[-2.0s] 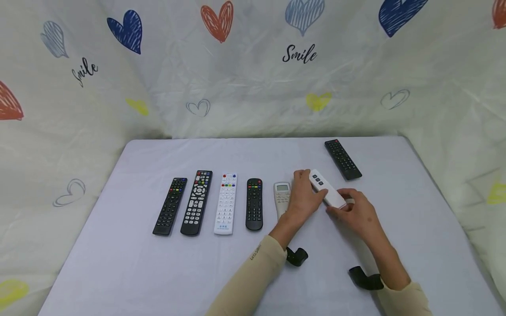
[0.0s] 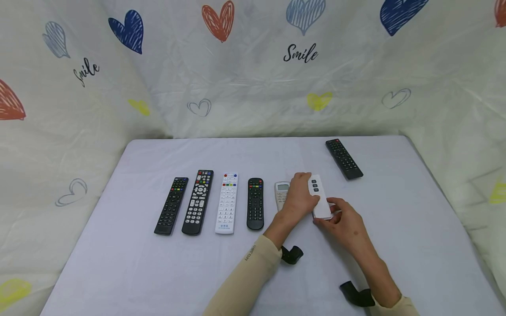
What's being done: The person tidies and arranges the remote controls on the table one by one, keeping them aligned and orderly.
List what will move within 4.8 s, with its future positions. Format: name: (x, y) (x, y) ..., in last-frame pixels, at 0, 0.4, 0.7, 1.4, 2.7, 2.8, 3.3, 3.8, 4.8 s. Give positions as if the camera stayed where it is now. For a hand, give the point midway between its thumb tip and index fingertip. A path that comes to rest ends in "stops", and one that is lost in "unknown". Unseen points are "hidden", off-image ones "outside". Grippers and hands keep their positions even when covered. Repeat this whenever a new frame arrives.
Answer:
left hand: (322, 185) (321, 185) (320, 185) (319, 186) (324, 178) (326, 177) (328, 170) (325, 167) (327, 159)
right hand: (330, 212) (329, 212) (329, 212) (328, 212) (338, 205) (344, 201) (362, 186) (363, 175) (360, 170)

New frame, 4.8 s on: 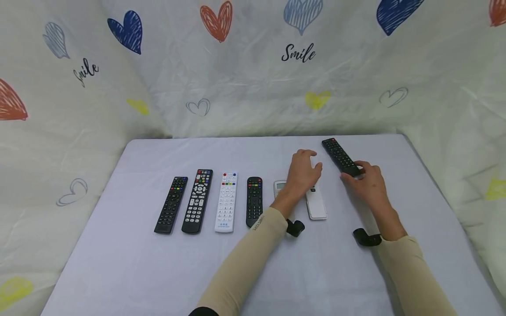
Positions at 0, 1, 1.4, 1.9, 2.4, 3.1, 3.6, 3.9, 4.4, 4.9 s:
black remote with red power button: (342, 157) (335, 166) (334, 166) (334, 166) (334, 167) (339, 173) (339, 178) (340, 182) (341, 185) (340, 187)
left hand: (325, 157) (319, 156) (318, 158) (318, 160) (323, 157) (334, 161) (337, 164) (339, 167) (341, 170) (341, 172)
right hand: (357, 169) (358, 171) (357, 172) (357, 172) (356, 178) (358, 187) (357, 196) (357, 200) (356, 204) (355, 207)

